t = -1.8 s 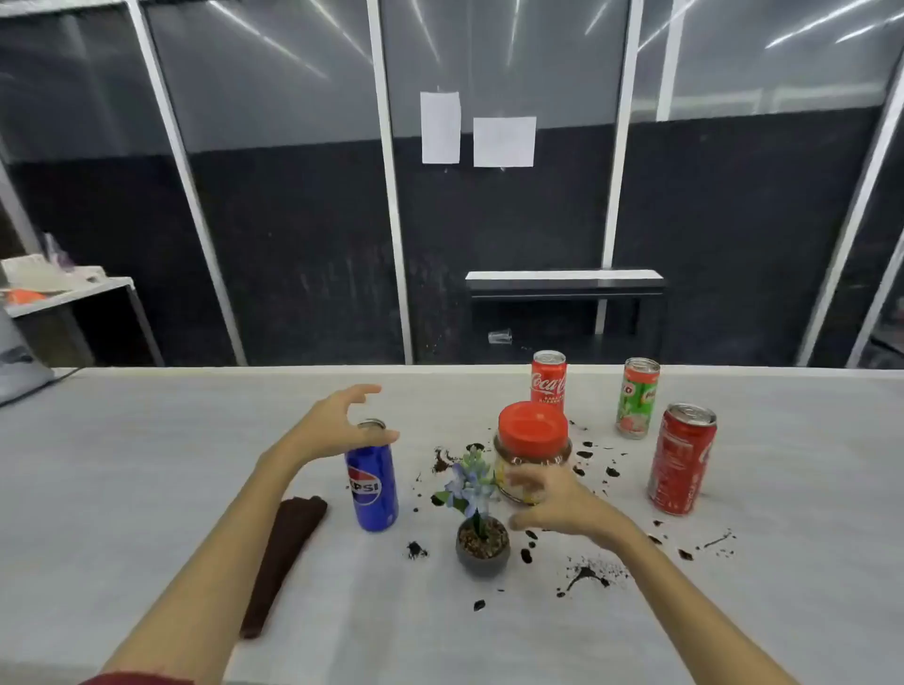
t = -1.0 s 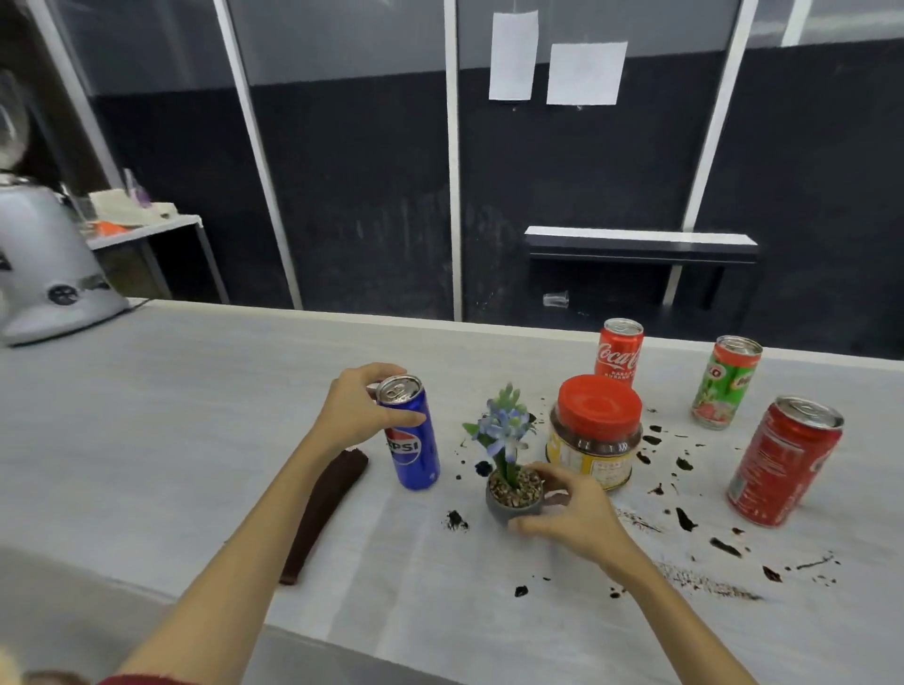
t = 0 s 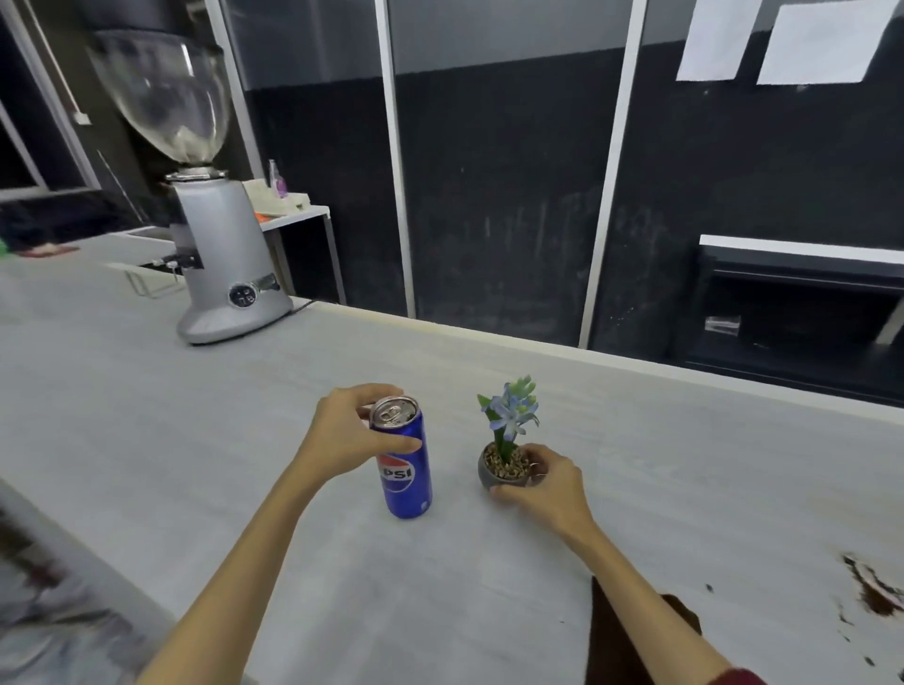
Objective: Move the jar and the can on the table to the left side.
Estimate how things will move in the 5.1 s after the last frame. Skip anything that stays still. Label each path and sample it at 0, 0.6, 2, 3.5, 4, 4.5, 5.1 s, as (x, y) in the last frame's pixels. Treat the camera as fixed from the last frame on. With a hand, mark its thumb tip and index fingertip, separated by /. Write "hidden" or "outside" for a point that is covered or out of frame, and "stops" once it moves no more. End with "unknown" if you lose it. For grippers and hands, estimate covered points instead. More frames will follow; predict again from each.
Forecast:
red Coca-Cola can: hidden hidden outside (316, 530) (325, 530) stops
jar with red lid and yellow label: hidden hidden outside (480, 520) stops
left hand: (416, 441)/(405, 397) (430, 426)/(405, 353) outside (324, 532)/(301, 470) (344, 499)/(301, 420) outside outside
right hand: (494, 491)/(509, 461) (501, 492)/(542, 435) outside (462, 545)/(491, 446) (500, 534)/(539, 429) outside outside

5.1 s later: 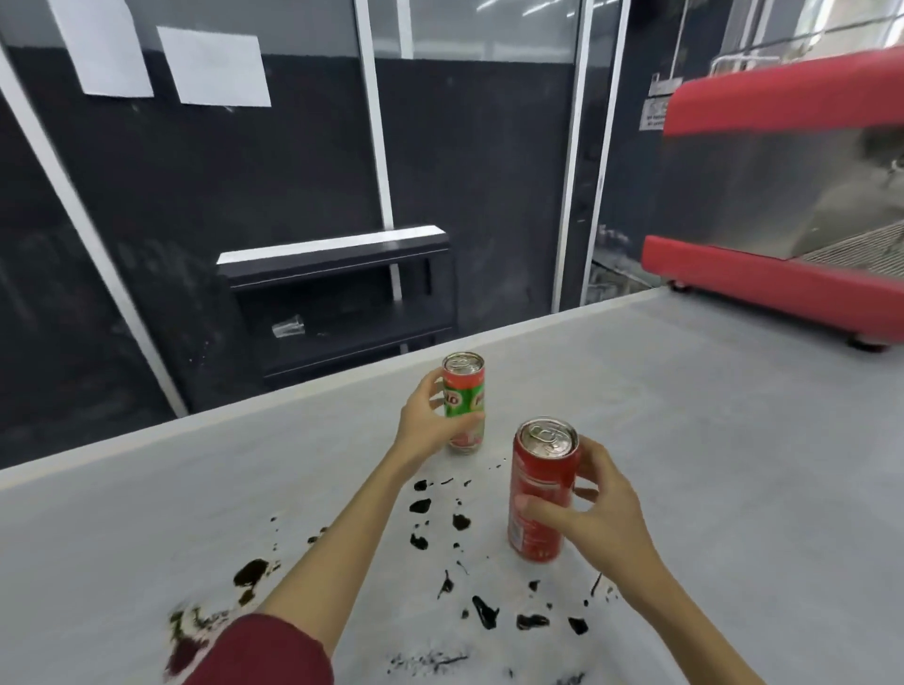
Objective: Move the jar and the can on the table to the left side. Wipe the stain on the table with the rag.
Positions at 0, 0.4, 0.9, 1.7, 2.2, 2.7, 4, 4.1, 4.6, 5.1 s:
green Milo can: (463, 401) (391, 389) outside outside outside stops
red Coca-Cola can: (541, 490) (503, 464) (87, 496) outside stops
dark brown rag: outside outside outside outside outside outside (314, 667) (264, 680) (297, 586) (292, 678)
left hand: (484, 416)/(449, 371) (413, 392)/(387, 366) outside outside outside outside outside outside outside outside
right hand: (516, 506)/(552, 437) (478, 477)/(500, 421) (43, 527)/(72, 455) outside outside unknown

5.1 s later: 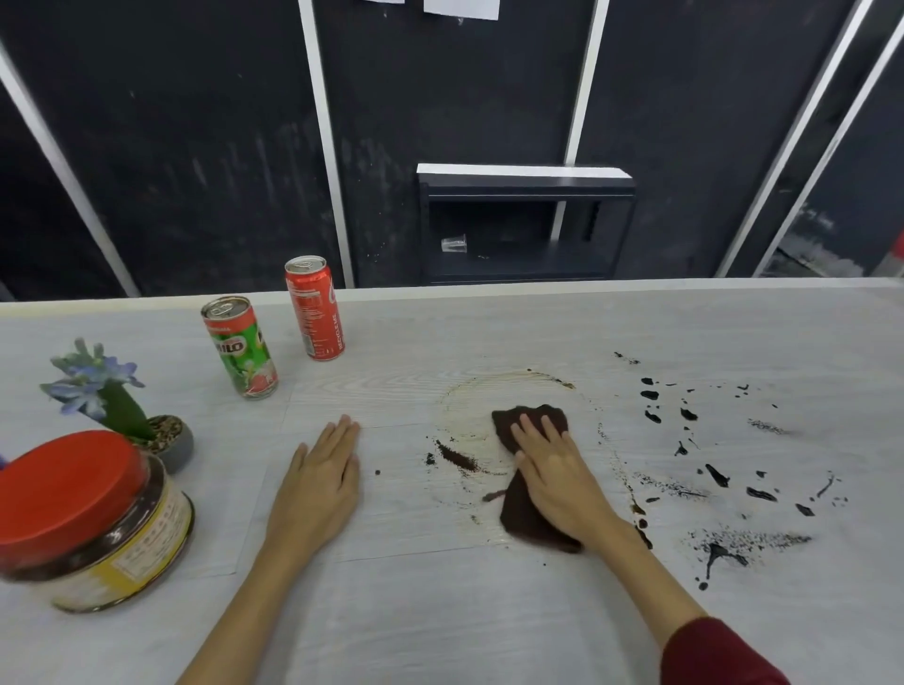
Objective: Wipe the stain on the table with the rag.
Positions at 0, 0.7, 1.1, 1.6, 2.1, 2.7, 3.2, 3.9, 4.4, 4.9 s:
dark brown rag: (535, 476) (569, 498) (522, 512) (568, 500) (745, 449) (750, 474) (674, 472) (678, 410) (604, 434) (559, 430)
left hand: (351, 452)/(354, 413) (353, 459)/(351, 420) (389, 509)/(385, 459) (474, 511)/(472, 455) (695, 469)/(676, 415) (743, 575)/(676, 498) (642, 586)/(586, 547) (643, 586)/(593, 543) (635, 583)/(589, 539) (552, 563)/(505, 524)
right hand: (520, 446)/(516, 415) (555, 479)/(555, 444) (519, 510)/(510, 474) (620, 483)/(595, 477) outside/(876, 420) (873, 498)/(871, 453) (887, 519)/(788, 456) (806, 424)/(788, 395) (749, 448)/(716, 413) (665, 433)/(633, 404)

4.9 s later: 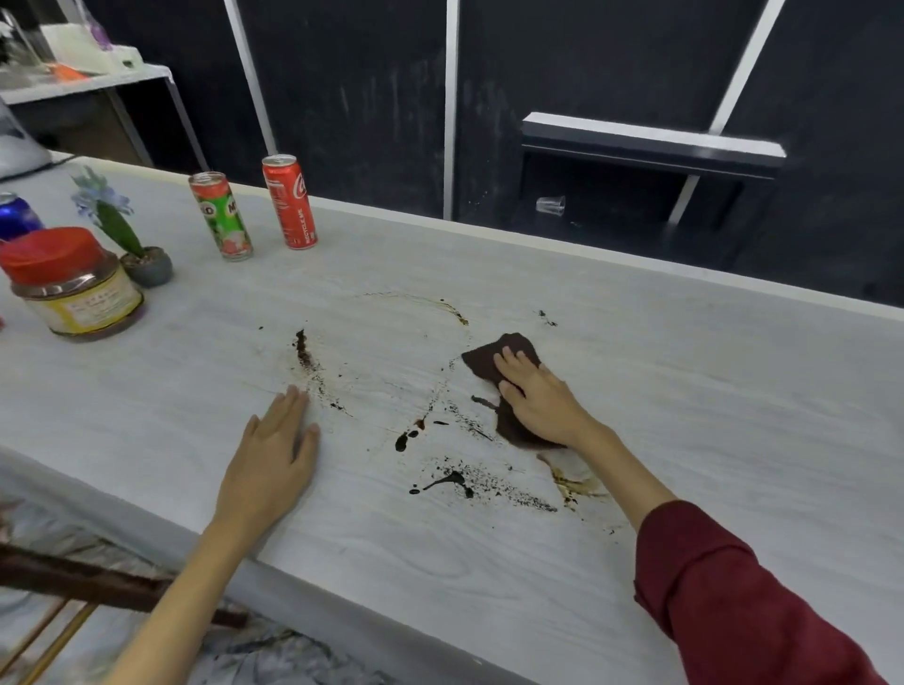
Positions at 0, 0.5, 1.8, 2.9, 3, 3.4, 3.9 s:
dark brown rag: (511, 388) (512, 391) (519, 485) (486, 414) (449, 388) (476, 403) (472, 317)
left hand: (315, 424)/(305, 387) (313, 423)/(303, 386) (312, 428)/(301, 390) (270, 387)/(276, 340) (274, 384)/(277, 341) (268, 359)/(277, 325) (263, 358)/(279, 329)
right hand: (503, 380)/(499, 350) (503, 380)/(500, 351) (517, 468)/(523, 423) (456, 398)/(502, 380) (420, 375)/(458, 356) (451, 386)/(494, 371) (463, 313)/(473, 291)

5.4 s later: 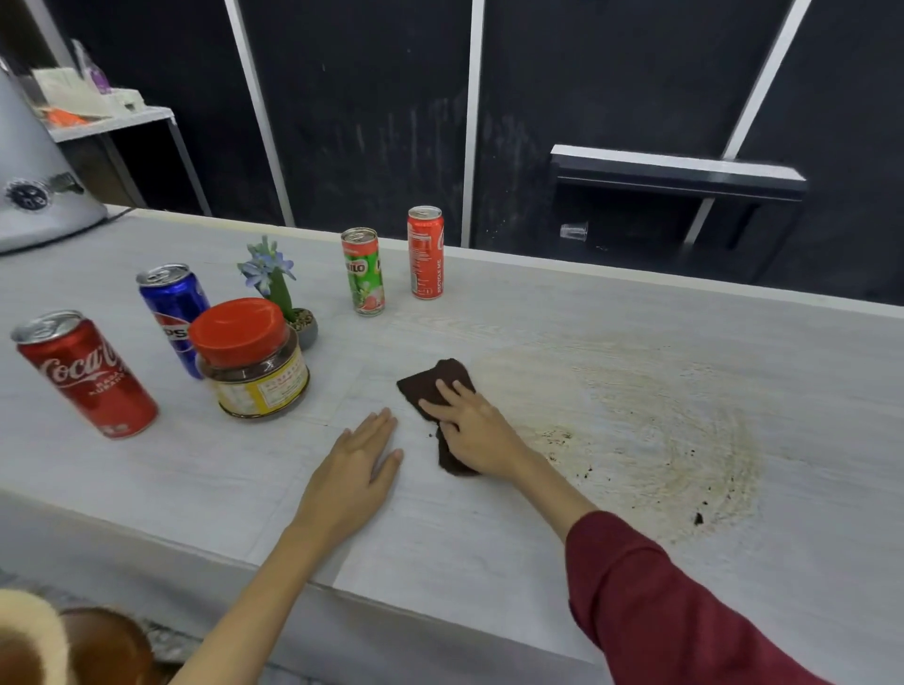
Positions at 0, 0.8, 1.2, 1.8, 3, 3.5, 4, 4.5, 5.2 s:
dark brown rag: (445, 414) (588, 503) (479, 431) (439, 458) (719, 539) (700, 525) (805, 570) (780, 555) (789, 497)
left hand: (400, 446)/(394, 404) (405, 449)/(406, 409) (376, 445)/(382, 408) (364, 453)/(370, 414) (400, 481)/(403, 443) (404, 484)/(399, 446) (555, 569)/(512, 509) (556, 577)/(515, 514) (538, 563)/(507, 512)
right hand: (446, 414)/(422, 389) (590, 505)/(574, 458) (483, 431)/(474, 390) (429, 475)/(424, 454) (723, 555)/(692, 511) (706, 531)/(675, 493) (805, 583)/(772, 532) (784, 564)/(745, 521) (781, 501)/(759, 455)

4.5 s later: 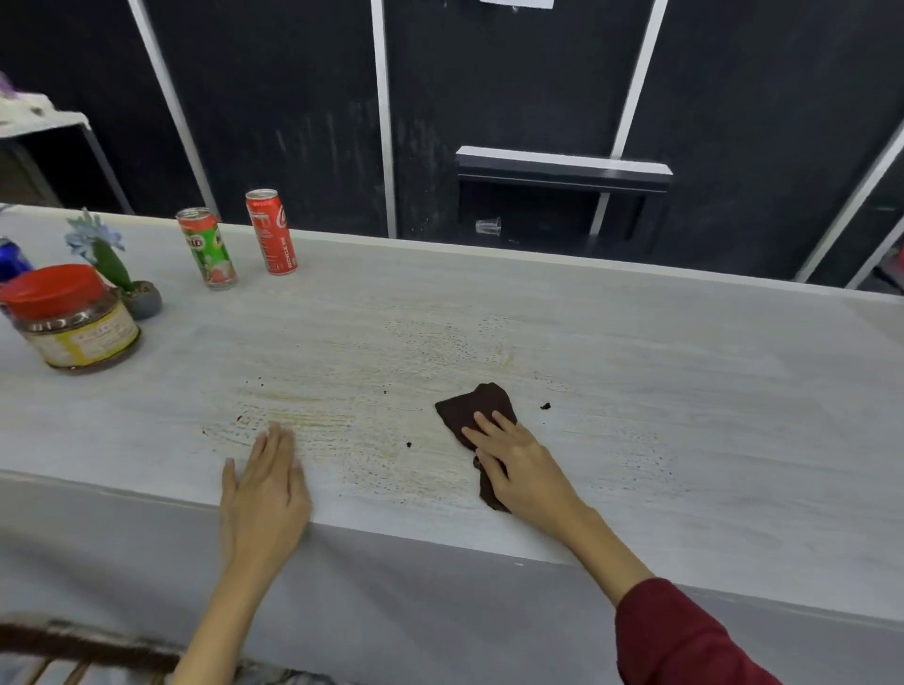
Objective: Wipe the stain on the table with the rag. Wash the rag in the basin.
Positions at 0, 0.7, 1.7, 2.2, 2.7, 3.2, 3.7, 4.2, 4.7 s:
dark brown rag: (483, 441) (513, 403) (364, 413) (260, 400) (177, 403) outside outside outside outside
left hand: (294, 464)/(284, 426) (288, 458)/(278, 425) (194, 422)/(199, 391) (155, 413)/(168, 383) (99, 408)/(120, 367) outside outside outside outside
right hand: (481, 445)/(464, 419) (500, 404)/(498, 374) (343, 417)/(350, 385) (222, 405)/(259, 368) (183, 414)/(171, 410) outside outside outside outside

